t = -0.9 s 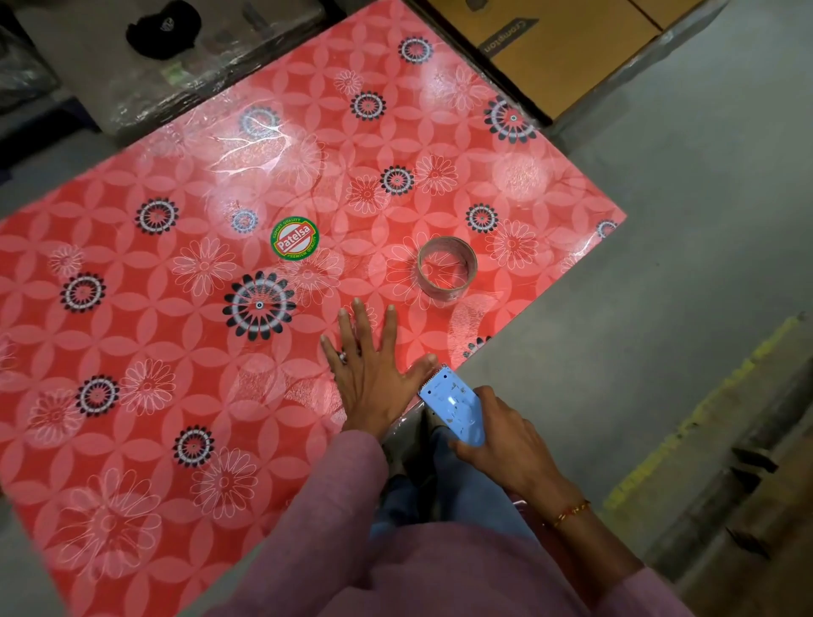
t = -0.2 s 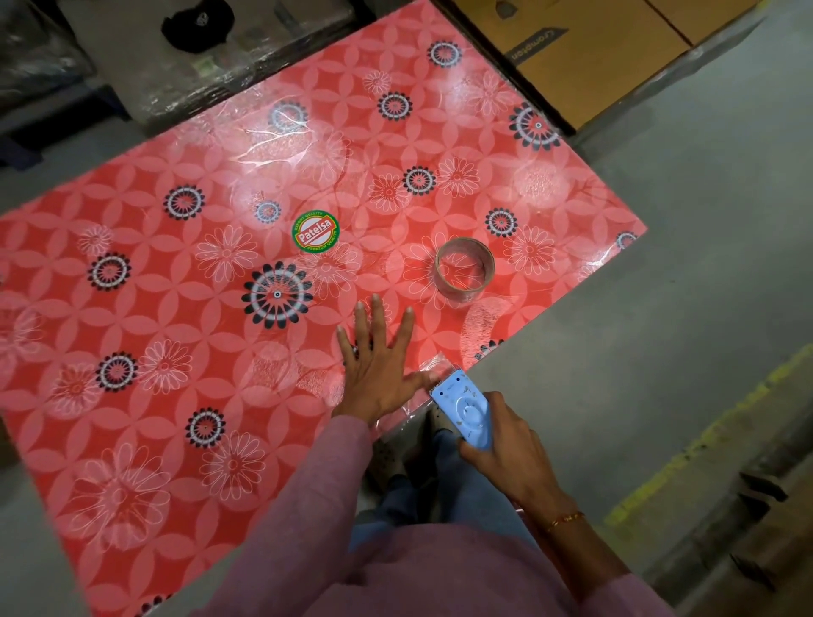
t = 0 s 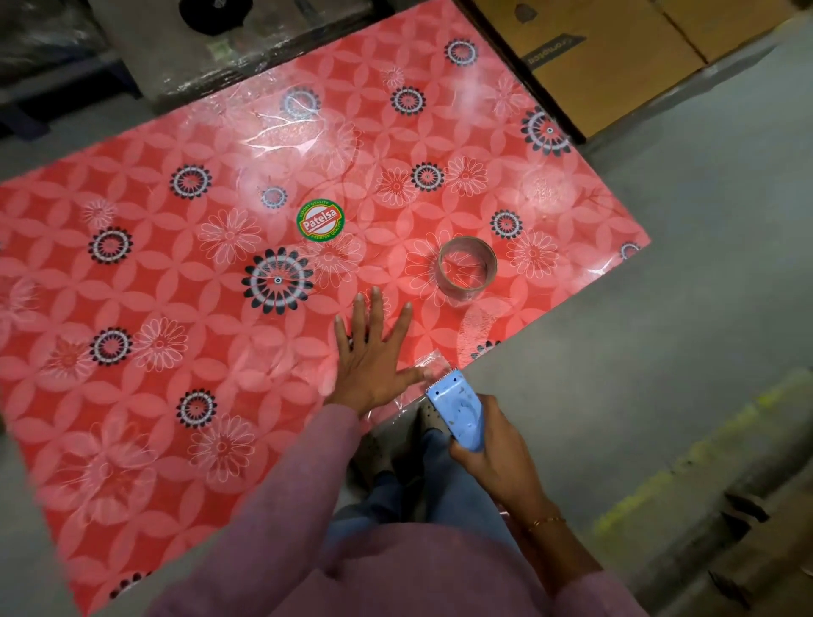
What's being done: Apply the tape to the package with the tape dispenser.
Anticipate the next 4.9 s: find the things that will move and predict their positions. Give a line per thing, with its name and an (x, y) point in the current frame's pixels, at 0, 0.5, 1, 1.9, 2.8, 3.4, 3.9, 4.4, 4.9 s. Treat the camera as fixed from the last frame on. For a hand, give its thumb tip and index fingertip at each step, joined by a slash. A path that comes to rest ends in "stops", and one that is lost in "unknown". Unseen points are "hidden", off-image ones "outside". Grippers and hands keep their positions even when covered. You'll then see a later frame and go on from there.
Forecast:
blue tape dispenser with clear tape roll: (465, 424) (471, 431) (476, 437) (480, 444) (484, 455) (507, 455) (444, 386) (344, 297) (319, 273)
left hand: (437, 372)/(407, 302) (433, 372)/(405, 301) (431, 373)/(405, 302) (432, 373)/(405, 302) (435, 378)/(404, 302) (421, 370)/(426, 366) (390, 330)/(397, 350) (275, 293)/(296, 323) (257, 268)/(269, 286)
right hand: (452, 445)/(467, 409) (456, 452)/(466, 408) (454, 458)/(474, 414) (461, 457)/(482, 430) (465, 462)/(494, 445) (497, 425)/(498, 444) (416, 353)/(421, 368) (338, 269)/(338, 281) (314, 242)/(309, 247)

